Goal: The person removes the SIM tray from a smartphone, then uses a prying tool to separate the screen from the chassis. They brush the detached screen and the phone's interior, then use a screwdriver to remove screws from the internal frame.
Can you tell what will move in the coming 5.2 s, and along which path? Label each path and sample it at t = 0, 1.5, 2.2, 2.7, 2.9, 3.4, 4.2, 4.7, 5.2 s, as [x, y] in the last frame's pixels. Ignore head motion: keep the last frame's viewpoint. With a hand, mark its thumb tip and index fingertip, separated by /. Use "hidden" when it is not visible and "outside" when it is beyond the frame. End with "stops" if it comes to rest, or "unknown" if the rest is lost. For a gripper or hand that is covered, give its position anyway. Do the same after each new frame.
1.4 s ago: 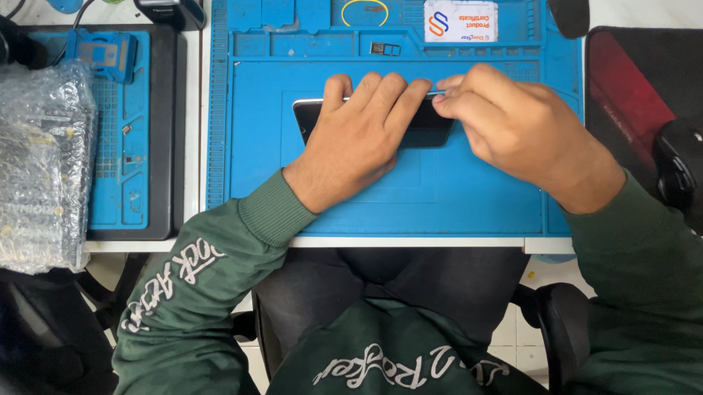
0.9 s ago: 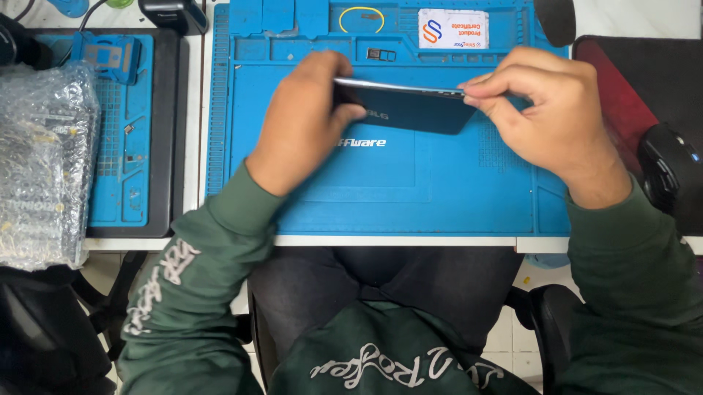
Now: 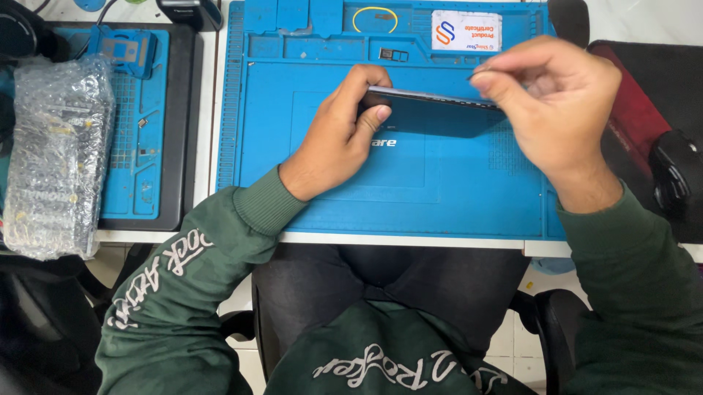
black smartphone body: [433, 113] [403, 70] [414, 76] [414, 76] [412, 77] [407, 74] [433, 83] [443, 93] [385, 89]
small dark prying pick: [477, 75] [445, 55] [476, 66] [481, 60] [463, 64] [460, 64] [453, 65] [460, 61] [471, 51]
left hand: [388, 109]/[388, 88] [431, 85]/[365, 18] [437, 106]/[384, 12] [440, 104]/[382, 17] [438, 103]/[378, 26] [436, 99]/[378, 27] [451, 116]/[401, 11] [459, 125]/[423, 38] [395, 52]/outside
right hand: [480, 72]/[488, 63] [447, 65]/[463, 57] [486, 62]/[504, 62] [483, 64]/[507, 59] [462, 70]/[486, 78] [460, 61]/[463, 66] [475, 68]/[479, 58] [464, 69]/[475, 60] [481, 40]/[477, 28]

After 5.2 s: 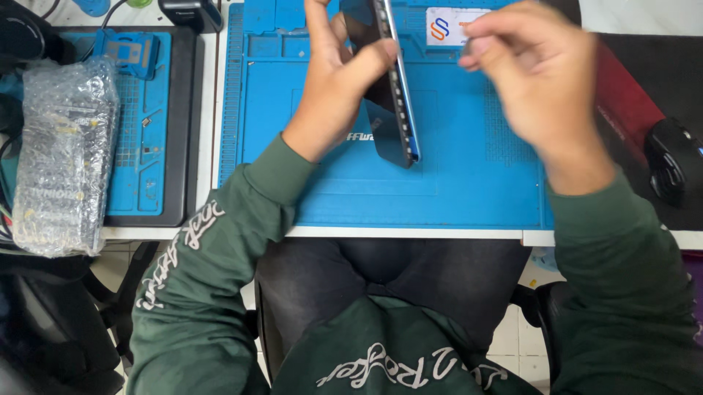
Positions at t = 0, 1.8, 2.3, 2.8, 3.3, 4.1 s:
black smartphone body: [384, 88] [345, 100] [378, 89] [403, 80] [387, 66] [378, 72]
blue phone back cover: hidden [361, 96] [386, 88] [432, 70] [455, 67] [464, 66]
left hand: [394, 51]/outside [330, 24]/[384, 29] [365, 34]/[368, 0] [385, 59]/[394, 22] [390, 78]/[383, 23] [380, 92]/[372, 33]

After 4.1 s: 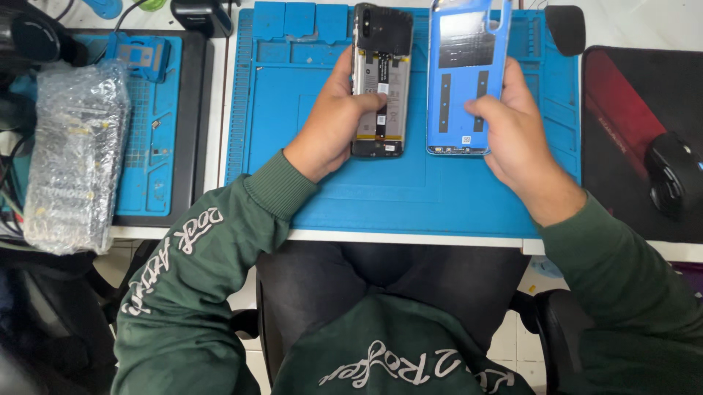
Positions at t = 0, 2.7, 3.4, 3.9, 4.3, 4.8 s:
black smartphone body: [381, 81] [343, 130] [347, 127] [278, 113] [271, 120] [271, 120]
blue phone back cover: [467, 77] [407, 123] [437, 128] [425, 131] [429, 116] [342, 112]
blue toothbrush: hidden hidden hidden [466, 129] [471, 147] [478, 171]
left hand: [383, 101]/[376, 42] [364, 127]/[426, 107] [379, 126]/[323, 70] [308, 112]/[250, 56] [413, 126]/[430, 99] [292, 124]/[368, 82]
right hand: [470, 104]/[472, 62] [613, 214]/[611, 193] [456, 154]/[451, 133] [448, 159]/[443, 135] [457, 146]/[455, 117] [509, 189]/[505, 176]

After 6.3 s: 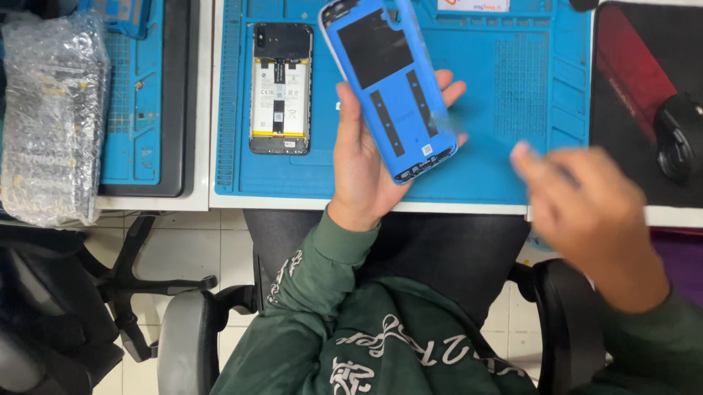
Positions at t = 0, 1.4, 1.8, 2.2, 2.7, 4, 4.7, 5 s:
blue phone back cover: [389, 88] [426, 132] [429, 140] [426, 144] [412, 147] [433, 160] [399, 142] [405, 141]
blue toothbrush: [498, 145] [502, 158] [551, 88] [517, 131] [545, 97] [482, 154] [561, 53] [525, 72]
left hand: [333, 92]/[422, 64] [379, 106]/[446, 104] [384, 109]/[452, 106] [379, 113]/[449, 108] [378, 115]/[451, 110] [394, 122]/[456, 125] [345, 122]/[409, 102] [360, 124]/[407, 97]
right hand: [522, 187]/[499, 162] [581, 150]/[552, 134] [581, 152]/[547, 121] [574, 158]/[545, 131] [585, 120]/[560, 97] [559, 147]/[531, 128] [616, 79]/[587, 66] [587, 97]/[558, 84]

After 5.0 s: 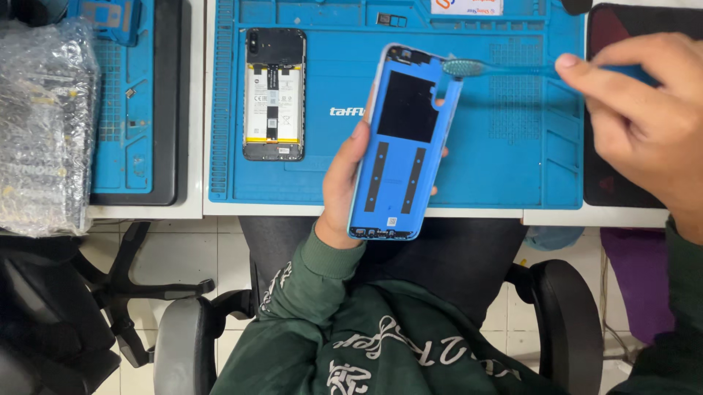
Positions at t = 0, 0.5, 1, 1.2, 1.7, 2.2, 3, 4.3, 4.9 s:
blue phone back cover: [403, 143] [406, 143] [416, 149] [418, 154] [437, 169] [420, 150] [323, 116] [435, 148] [414, 145]
blue toothbrush: [529, 70] [473, 161] [448, 148] [490, 57] [412, 132] [399, 127] [452, 175] [509, 94] [523, 85]
left hand: [355, 126]/[405, 97] [355, 123]/[414, 106] [366, 113]/[434, 110] [373, 118]/[441, 114] [401, 132]/[455, 127] [382, 111]/[447, 113] [279, 148]/[311, 88] [391, 118]/[450, 111] [368, 123]/[406, 84]
right hand: [594, 97]/[564, 84] [562, 138]/[522, 122] [544, 130]/[495, 116] [554, 76]/[518, 71] [515, 77]/[470, 79] [472, 80]/[425, 82] [518, 163]/[469, 156] [554, 131]/[512, 105] [578, 111]/[543, 89]

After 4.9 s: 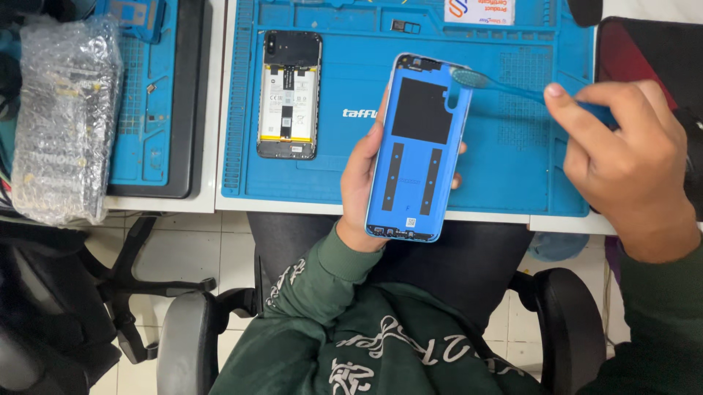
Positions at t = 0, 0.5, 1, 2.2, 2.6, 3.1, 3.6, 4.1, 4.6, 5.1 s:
blue phone back cover: [420, 148] [427, 146] [378, 132] [360, 127] [375, 133] [436, 142] [440, 162] [433, 156] [445, 169] [411, 143]
blue toothbrush: [525, 93] [531, 94] [432, 223] [426, 209] [442, 198] [476, 151] [479, 167] [505, 164] [512, 99] [492, 207]
left hand: [376, 125]/[414, 90] [379, 123]/[413, 84] [331, 135]/[342, 86] [314, 143]/[319, 89] [331, 149]/[331, 95] [392, 120]/[425, 85] [403, 130]/[444, 105] [388, 129]/[428, 95] [406, 137]/[442, 101] [365, 132]/[384, 81]
right hand: [577, 119]/[545, 97] [582, 136]/[541, 110] [472, 240]/[449, 220] [468, 239]/[449, 209] [475, 219]/[457, 191] [525, 163]/[500, 145] [534, 165]/[511, 146] [562, 168]/[537, 147] [560, 118]/[540, 101] [543, 210]/[526, 210]

